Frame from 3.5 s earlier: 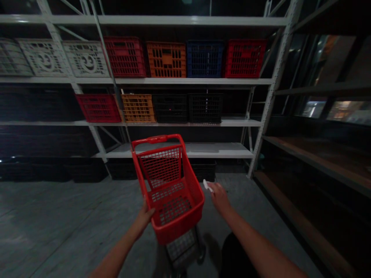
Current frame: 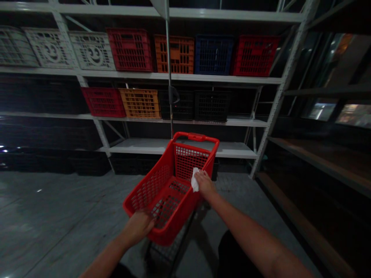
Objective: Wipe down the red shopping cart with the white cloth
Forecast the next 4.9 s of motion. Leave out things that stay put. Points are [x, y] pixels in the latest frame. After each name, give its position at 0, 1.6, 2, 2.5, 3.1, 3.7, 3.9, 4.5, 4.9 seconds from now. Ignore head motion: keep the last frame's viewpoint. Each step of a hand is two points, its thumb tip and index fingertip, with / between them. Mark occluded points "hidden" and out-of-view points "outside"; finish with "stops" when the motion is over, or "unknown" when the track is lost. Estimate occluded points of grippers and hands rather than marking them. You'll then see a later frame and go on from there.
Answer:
red shopping cart: [173, 188] [161, 196] [159, 194] [161, 189] [163, 190] [160, 190] [159, 189] [159, 187] [159, 185]
white cloth: [195, 179] [195, 182] [222, 162] [217, 163] [214, 166] [223, 164] [218, 154] [194, 173] [199, 150]
left hand: [157, 217]/[152, 227] [114, 216]/[119, 216] [153, 192]/[153, 194] [180, 183]/[175, 189] [183, 183]/[177, 188] [172, 188]/[169, 193] [167, 188]/[165, 190] [179, 186]/[179, 189] [176, 185]/[177, 191]
right hand: [198, 182]/[193, 176] [202, 180]/[194, 175] [228, 163]/[224, 155] [209, 173]/[217, 164] [208, 175]/[217, 166] [230, 167]/[227, 158] [225, 160]/[219, 154] [200, 174]/[193, 175] [200, 158]/[193, 155]

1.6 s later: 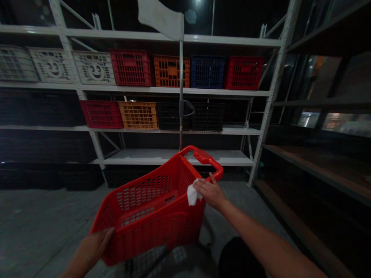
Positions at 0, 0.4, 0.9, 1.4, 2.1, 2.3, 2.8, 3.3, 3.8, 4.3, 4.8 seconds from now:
red shopping cart: [159, 208] [158, 207] [160, 201] [162, 202] [159, 202] [158, 201] [159, 199] [158, 197] stops
white cloth: [194, 192] [220, 171] [215, 172] [213, 175] [221, 173] [216, 163] [193, 183] [197, 160] [192, 162] [190, 174] [187, 191]
left hand: [110, 233]/[115, 233] [152, 205]/[152, 207] [180, 194]/[175, 200] [182, 194]/[177, 200] [172, 199]/[168, 205] [166, 200]/[164, 202] [179, 197]/[178, 200] [176, 196]/[176, 202] [174, 197]/[175, 204] [171, 195]/[173, 201] [170, 195]/[173, 200]
right hand: [202, 190]/[193, 185] [226, 172]/[222, 164] [208, 182]/[216, 173] [207, 184]/[215, 175] [228, 176]/[224, 166] [223, 169]/[217, 163] [199, 183]/[193, 186] [199, 168]/[192, 164] [197, 164]/[191, 164] [190, 187]/[186, 190] [187, 190]/[182, 191]

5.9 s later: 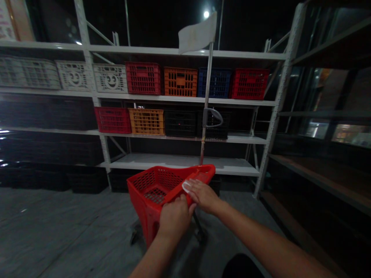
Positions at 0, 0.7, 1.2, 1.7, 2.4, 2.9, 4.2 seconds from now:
red shopping cart: [167, 201] [172, 199] [171, 202] [173, 201] [172, 202] [170, 200] [191, 200]
white cloth: [187, 186] [197, 177] [203, 172] hidden hidden [190, 203] [189, 164]
left hand: [194, 203]/[185, 200] [176, 204]/[169, 200] [163, 207]/[156, 205] [160, 207]/[155, 204] [141, 204]/[145, 193] [174, 194]/[175, 195] [162, 183]/[165, 175]
right hand: [191, 191]/[185, 183] [195, 171]/[197, 177] [200, 177]/[202, 181] [195, 178]/[198, 186] [200, 188]/[201, 193] [189, 201]/[190, 205] [188, 160]/[186, 167]

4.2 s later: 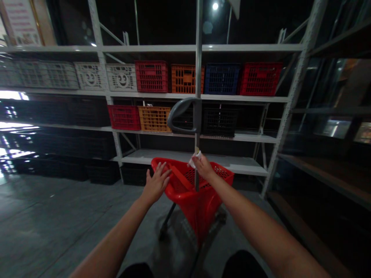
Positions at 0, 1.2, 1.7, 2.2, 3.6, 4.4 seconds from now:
white cloth: [194, 160] [173, 185] [173, 187] hidden [221, 197] [238, 199]
left hand: [168, 177]/[171, 170] [171, 196]/[166, 203] [171, 197]/[167, 206] [168, 196]/[166, 204] [160, 180]/[157, 185] [151, 175]/[149, 171]
right hand: [193, 157]/[191, 163] [178, 189]/[171, 189] [176, 189]/[171, 189] unknown

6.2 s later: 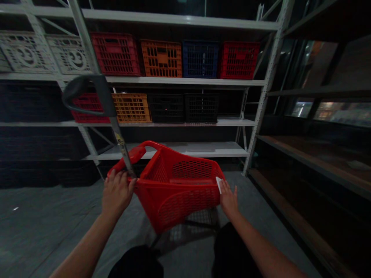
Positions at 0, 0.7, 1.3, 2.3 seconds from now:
white cloth: [220, 185] [173, 214] [170, 226] [168, 209]
left hand: [135, 180]/[128, 172] [171, 204]/[169, 205] [166, 214]/[165, 218] [165, 214]/[171, 217]
right hand: [223, 194]/[219, 181] [181, 205]/[177, 203] [177, 161]/[179, 162] [170, 219]/[167, 207]

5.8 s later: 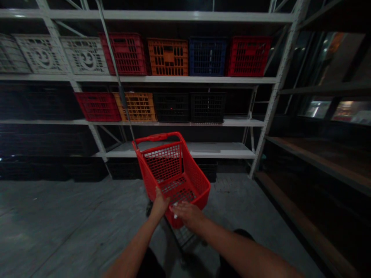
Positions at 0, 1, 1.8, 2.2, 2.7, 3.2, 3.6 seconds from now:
red shopping cart: hidden [166, 187] [167, 191] [170, 187] [172, 183] [175, 187] [178, 190]
white cloth: [176, 210] [184, 192] [178, 196] [171, 203] [176, 187] [171, 199] [162, 203]
right hand: [178, 218]/[171, 211] [190, 198]/[183, 195] [178, 203]/[173, 202] [176, 206]/[169, 206] [177, 188]/[174, 187] [171, 198]/[171, 198] [165, 203]/[162, 204]

